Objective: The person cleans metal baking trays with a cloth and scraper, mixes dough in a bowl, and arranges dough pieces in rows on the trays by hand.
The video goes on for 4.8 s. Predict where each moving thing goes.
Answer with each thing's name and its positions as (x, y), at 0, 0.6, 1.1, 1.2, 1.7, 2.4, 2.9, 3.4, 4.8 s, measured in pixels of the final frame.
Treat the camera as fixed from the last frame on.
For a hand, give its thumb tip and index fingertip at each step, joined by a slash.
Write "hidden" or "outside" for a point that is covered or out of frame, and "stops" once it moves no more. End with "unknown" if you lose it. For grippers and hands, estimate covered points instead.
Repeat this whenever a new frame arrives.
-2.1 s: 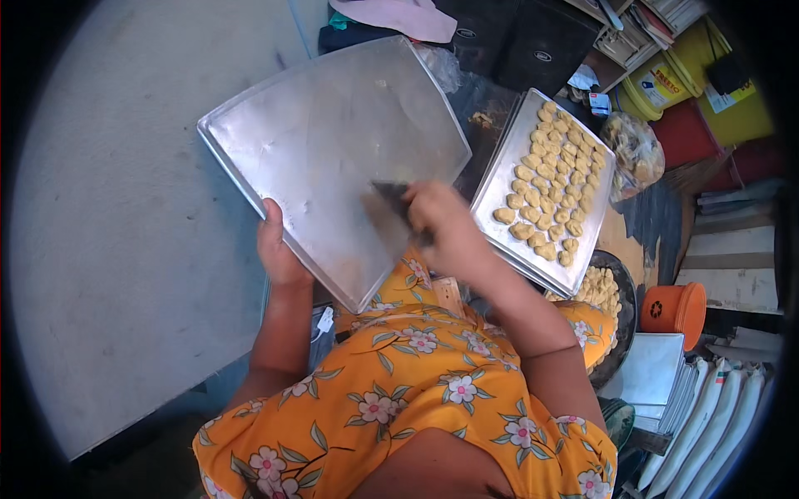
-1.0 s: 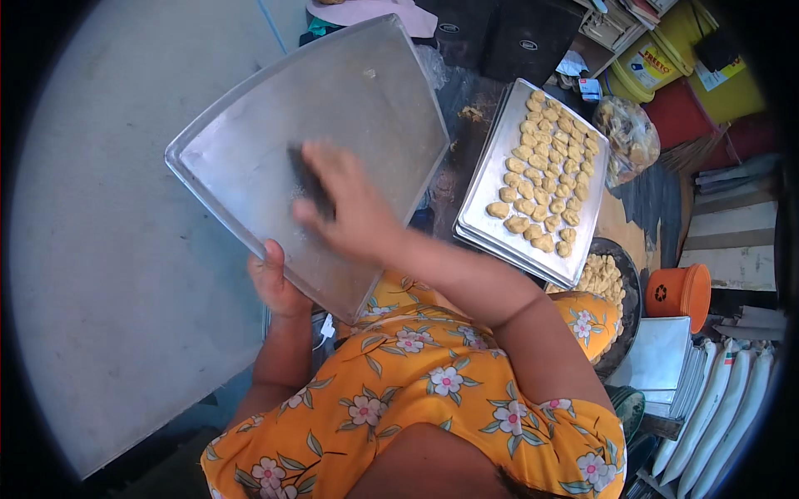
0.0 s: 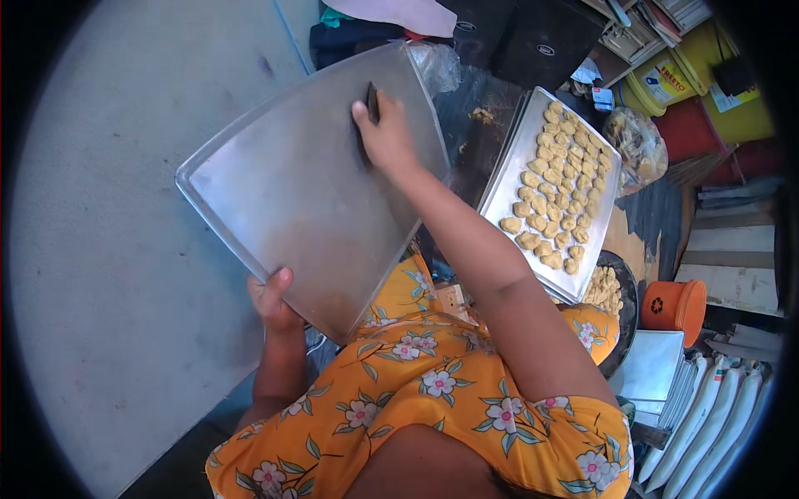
metal baking tray: (318, 187) (328, 179) (334, 165) (328, 173) (316, 190) (312, 155) (289, 158) (332, 177) (292, 218)
dark flat scraper: (370, 110) (433, 107) (307, 229) (319, 157) (434, 17) hidden hidden hidden outside
round patterned cloth: hidden hidden hidden hidden hidden (399, 239) (453, 210) (462, 143) (447, 126)
left hand: (280, 273)/(288, 234) (291, 253)/(301, 219) (270, 238)/(291, 206) (271, 245)/(291, 213) (253, 258)/(264, 232) (251, 197)/(252, 166) (232, 225)/(223, 178) (276, 247)/(271, 160) (225, 330)/(211, 281)
right hand: (352, 107)/(379, 94) (419, 99)/(435, 96) (298, 251)/(302, 188) (308, 184)/(327, 135) (453, 3)/(453, 4) (388, 257)/(405, 216) (462, 212)/(453, 197) (444, 144)/(463, 130) (410, 135)/(445, 98)

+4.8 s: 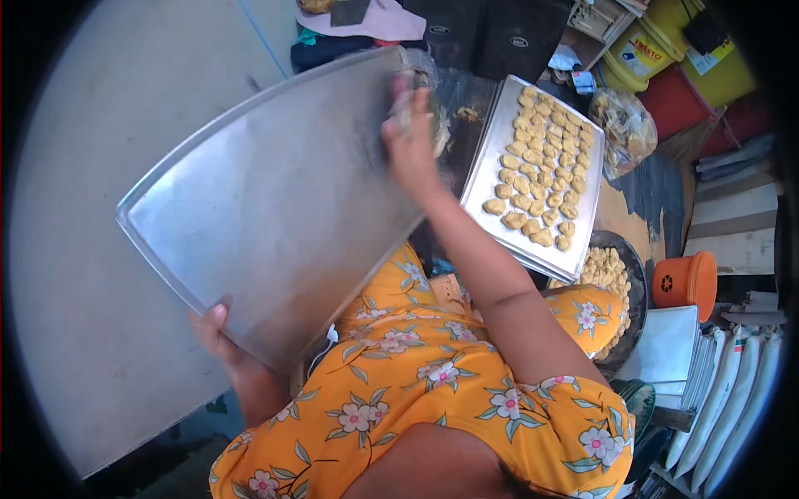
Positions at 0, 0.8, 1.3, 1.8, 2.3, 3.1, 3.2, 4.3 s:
metal baking tray: (281, 206) (302, 186) (416, 161) (419, 132) (351, 117) (278, 75) (306, 55) (537, 175)
round patterned cloth: (415, 112) (302, 217) (503, 102) (566, 160) (411, 157) (366, 237) stops
left hand: (219, 307)/(210, 266) (233, 272)/(233, 239) (347, 286)/(365, 247) (269, 234)/(271, 174) (220, 196)/(257, 149) (154, 206)/(175, 150) (233, 190)/(228, 143) (475, 170)/(469, 159)
right hand: (384, 126)/(415, 91) (307, 261)/(277, 229) (546, 79)/(495, 72) (573, 137)/(562, 125) (384, 207)/(383, 149) (365, 286)/(356, 225) (394, 231)/(402, 161) (580, 234)/(587, 229)

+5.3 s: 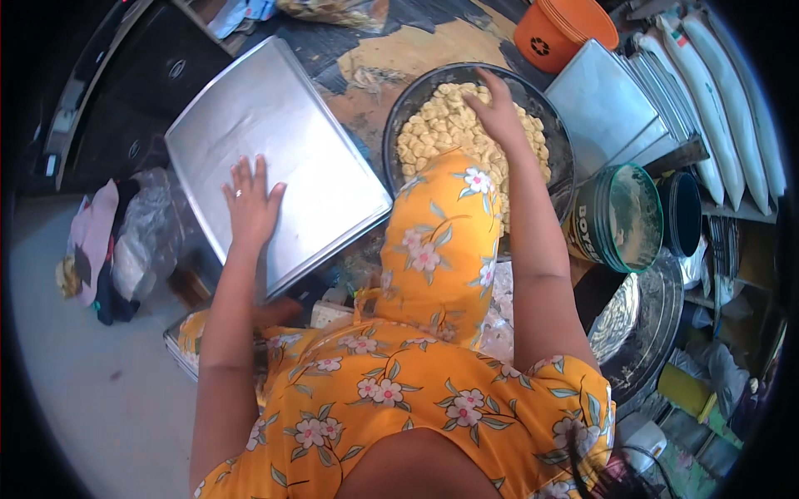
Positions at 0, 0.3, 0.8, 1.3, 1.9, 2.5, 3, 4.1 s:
heap of dough pieces: hidden hidden hidden hidden (454, 173) (459, 171) (449, 175) (494, 60)
left hand: (281, 187)/(259, 160) (404, 123)/(402, 90) (431, 145)/(419, 129) (450, 146)/(449, 118) (446, 174)/(449, 138) (438, 187)/(446, 157) (429, 176)/(448, 165) (468, 74)/(470, 31)
right hand: (461, 96)/(478, 70) (479, 177)/(508, 170) (461, 164)/(487, 155) (471, 152)/(498, 145) (461, 166)/(486, 155) (450, 187)/(473, 172) (451, 195)/(460, 172) (501, 75)/(508, 36)

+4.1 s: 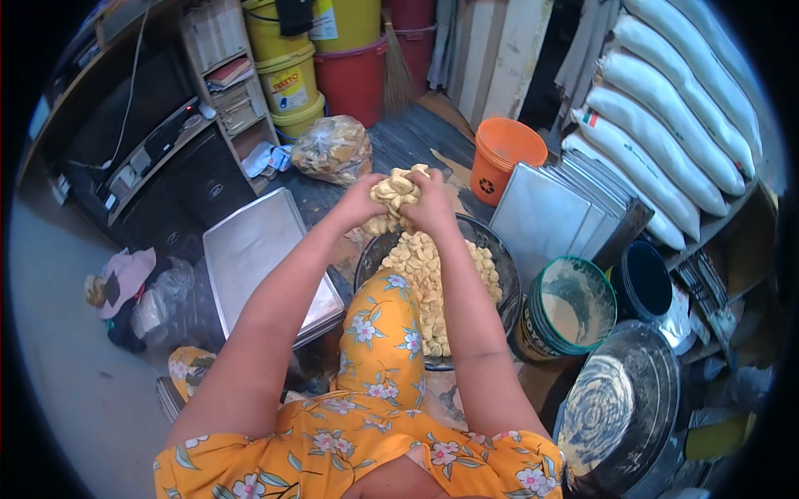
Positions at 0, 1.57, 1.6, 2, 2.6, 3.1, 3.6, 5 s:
heap of dough pieces: (397, 197) (277, 292) stops
small handful of dough pieces: hidden (241, 263) (240, 264) (237, 258) (238, 236) (243, 223) (237, 225) (233, 226)
small handful of dough pieces: hidden (272, 271) (269, 267) (256, 254) (260, 224) (271, 212) (274, 212) (259, 215)
left hand: (388, 211)/(390, 181) (238, 270)/(237, 257) (233, 266)/(232, 253) (236, 256)/(237, 247) (236, 241)/(236, 235) (243, 230)/(238, 222) (235, 237)/(231, 226) (230, 235)/(228, 223)
right hand: (406, 207)/(408, 179) (264, 281)/(264, 270) (263, 277)/(263, 269) (252, 266)/(245, 251) (254, 236)/(250, 218) (264, 221)/(265, 209) (273, 217)/(275, 204) (256, 220)/(247, 204)

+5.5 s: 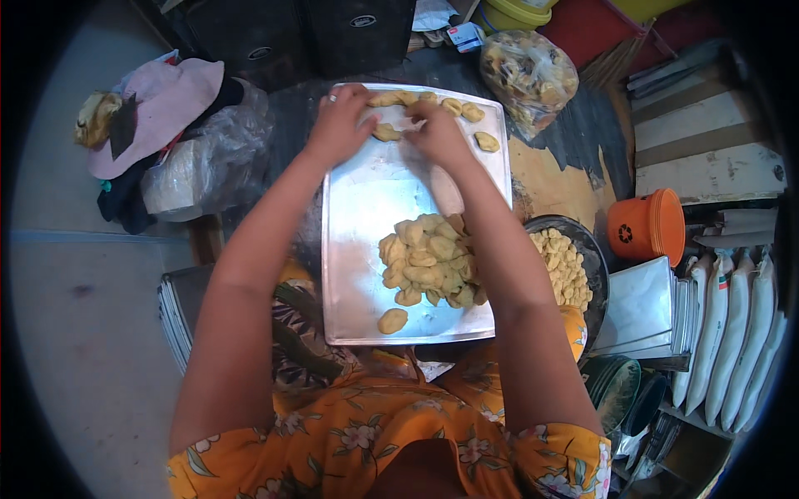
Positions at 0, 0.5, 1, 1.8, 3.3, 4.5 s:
left hand: (374, 120)/(374, 95) (369, 130)/(373, 111) (397, 140)/(406, 118) (445, 138)/(446, 128) (398, 153)/(402, 140) (402, 244)/(403, 222)
right hand: (408, 136)/(412, 115) (403, 139)/(403, 123) (430, 137)/(436, 121) (469, 148)/(471, 131) (423, 260)/(410, 240) (426, 254)/(415, 228)

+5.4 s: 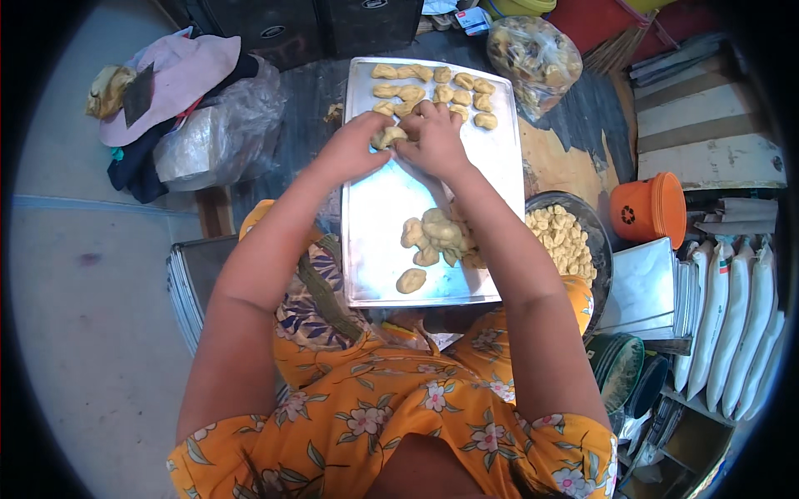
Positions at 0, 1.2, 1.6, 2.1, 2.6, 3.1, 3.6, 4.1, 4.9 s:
left hand: (383, 142)/(387, 121) (386, 135)/(391, 123) (387, 143)/(388, 125) (428, 209)/(437, 195) (391, 114)/(399, 99) (427, 125)/(426, 108) (454, 143)/(452, 128) (405, 246)/(423, 215) (414, 160)/(413, 145)
right hand: (400, 145)/(403, 126) (446, 134)/(446, 123) (443, 136)/(449, 121) (472, 204)/(468, 189) (461, 163)/(458, 140) (455, 148)/(461, 135) (482, 152)/(489, 133) (435, 180)/(433, 164) (434, 174)/(437, 159)

